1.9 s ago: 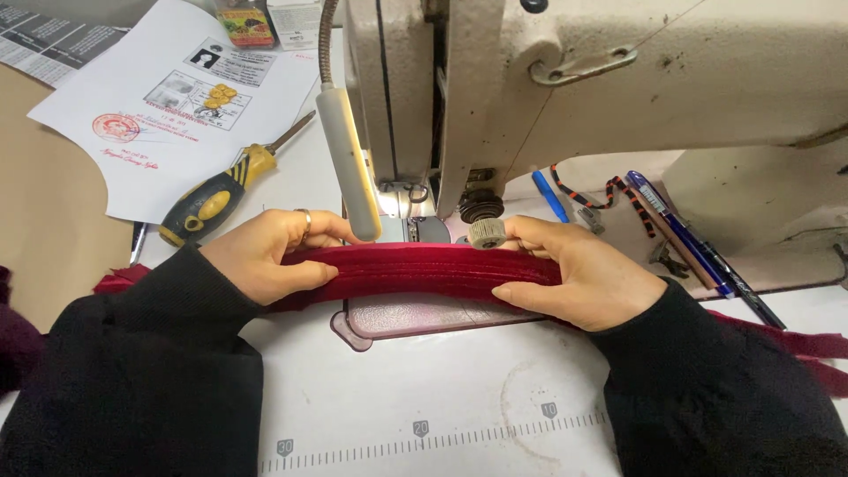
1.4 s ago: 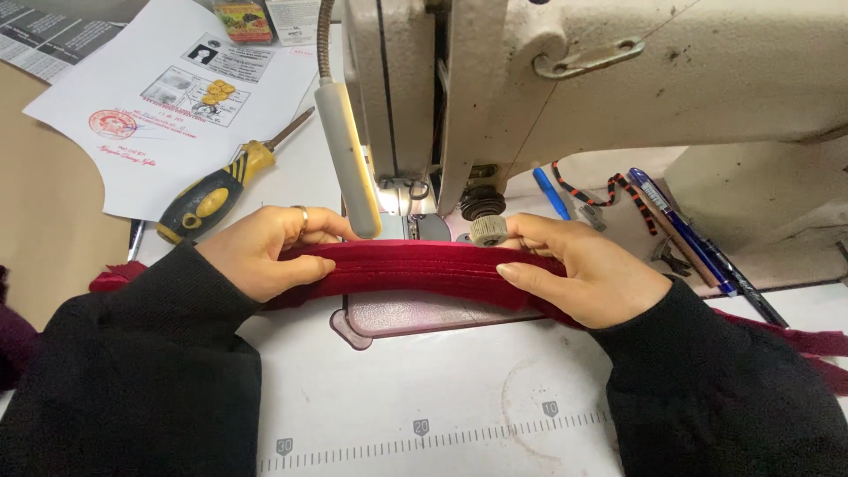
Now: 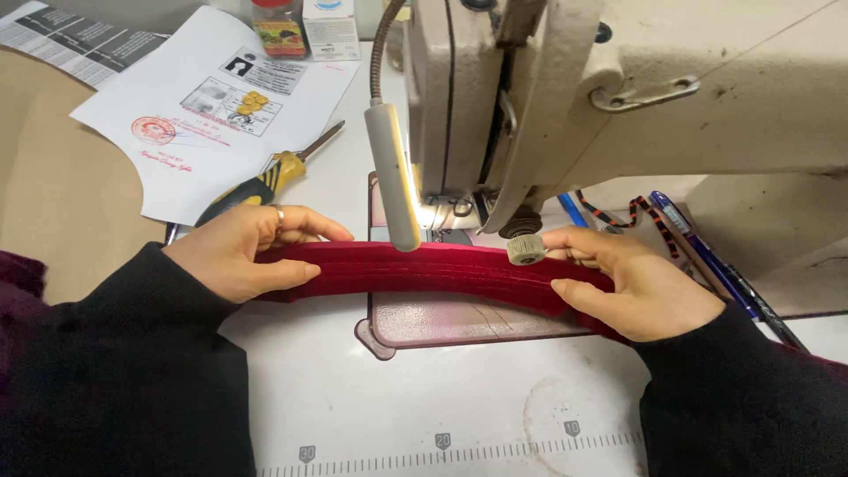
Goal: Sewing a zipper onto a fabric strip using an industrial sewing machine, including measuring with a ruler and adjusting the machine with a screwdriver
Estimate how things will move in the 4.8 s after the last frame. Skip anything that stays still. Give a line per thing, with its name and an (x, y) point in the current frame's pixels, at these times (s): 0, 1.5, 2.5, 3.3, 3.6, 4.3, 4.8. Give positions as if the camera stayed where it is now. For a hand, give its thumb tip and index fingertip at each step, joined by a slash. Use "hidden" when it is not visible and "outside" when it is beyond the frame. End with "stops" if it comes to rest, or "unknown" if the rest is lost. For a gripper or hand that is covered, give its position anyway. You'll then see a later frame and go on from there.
dark red velvet fabric strip: (444, 270) (496, 283) (490, 283) stops
left hand: (315, 269)/(351, 245) (397, 292)/(428, 292) (342, 259)/(366, 247) (322, 253)/(364, 245) (314, 253)/(363, 243) stops
right hand: (556, 285)/(530, 250) (501, 293)/(490, 264) (518, 275)/(516, 286) (519, 279)/(510, 275) (516, 279)/(513, 279) (515, 279)/(514, 283) (515, 281)/(518, 288)

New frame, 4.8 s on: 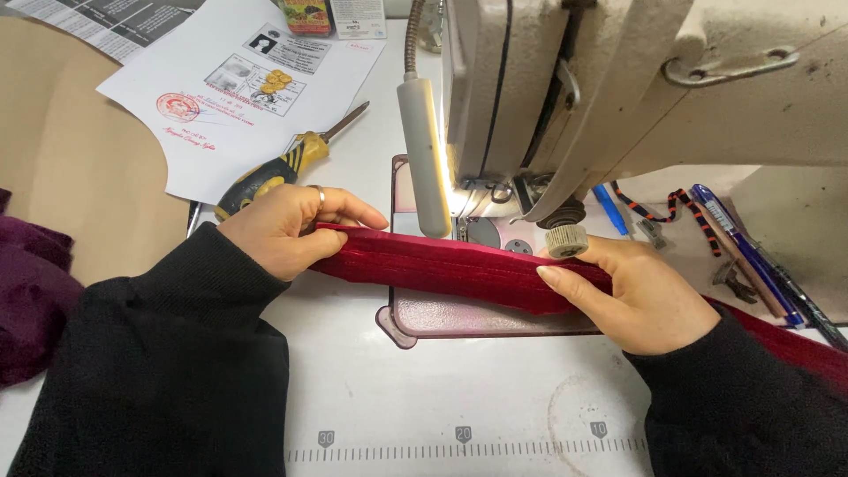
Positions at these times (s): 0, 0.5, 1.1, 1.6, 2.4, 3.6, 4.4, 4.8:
dark red velvet fabric strip: (519, 280) (519, 280) (520, 282) (524, 287) (505, 279) (470, 269) (349, 237) (383, 263)
left hand: (336, 236)/(383, 231) (332, 236)/(382, 233) (329, 236)/(379, 232) (316, 221)/(349, 213) (402, 233)/(399, 249) (327, 217)/(315, 228) (493, 308)/(487, 290) (399, 243)/(386, 264)
right hand: (545, 273)/(546, 281) (547, 274)/(537, 270) (546, 274)/(534, 266) (561, 271)/(541, 266) (542, 302)/(522, 265) (550, 292)/(548, 286) (519, 314)/(488, 291) (539, 299)/(520, 271)

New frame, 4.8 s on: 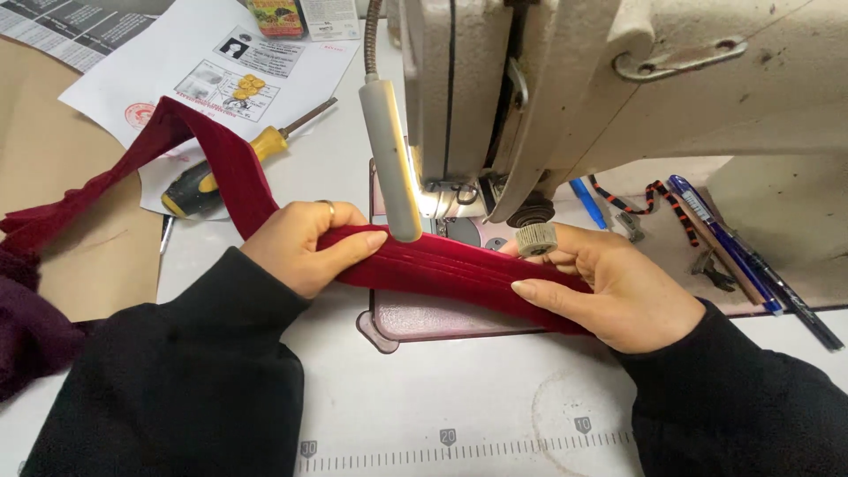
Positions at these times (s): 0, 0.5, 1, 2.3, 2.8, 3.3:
dark red velvet fabric strip: (364, 258) (359, 257) (377, 265) hidden (743, 302) (581, 310)
left hand: (380, 238)/(368, 260) (358, 230)/(352, 252) (368, 247)/(362, 258) unknown

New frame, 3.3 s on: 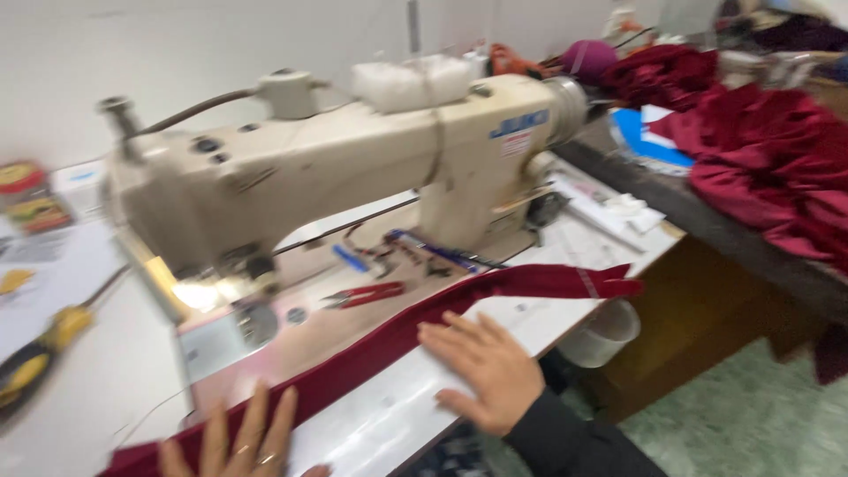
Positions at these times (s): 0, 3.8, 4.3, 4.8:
right hand: (436, 395)/(421, 337) outside outside outside

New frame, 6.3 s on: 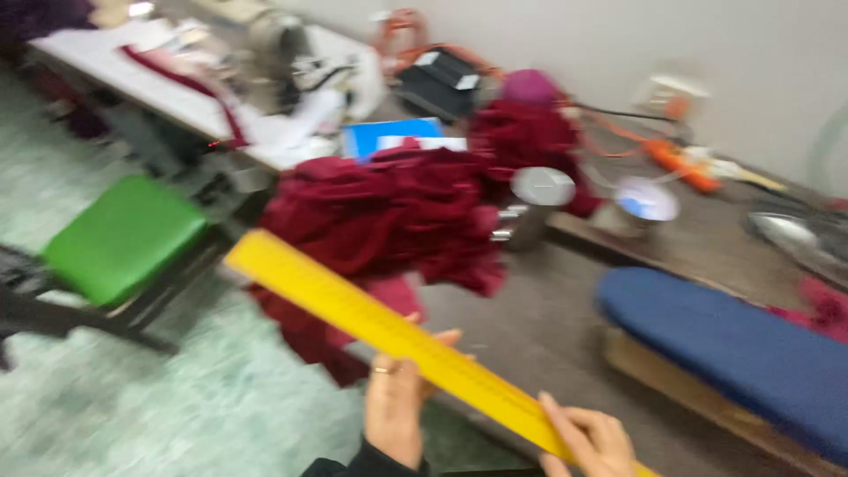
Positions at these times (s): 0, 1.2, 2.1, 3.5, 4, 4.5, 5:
dark red velvet fabric strip: (196, 86) (196, 86) (196, 86) (214, 78) (214, 82) (220, 73) (225, 78)
yellow plastic ruler: (431, 358) (6, 156) (111, 113) (208, 110) (210, 123) stops
left hand: (406, 362)/(414, 325) outside (101, 95)/(101, 99) (185, 90)/(188, 73) (190, 106)/(195, 87) (197, 105)/(203, 88) (200, 98)/(204, 81)
right hand: (548, 448)/(548, 401) (122, 155)/(125, 160) (214, 120)/(213, 126) (216, 107)/(222, 94) (214, 109)/(228, 96) stops

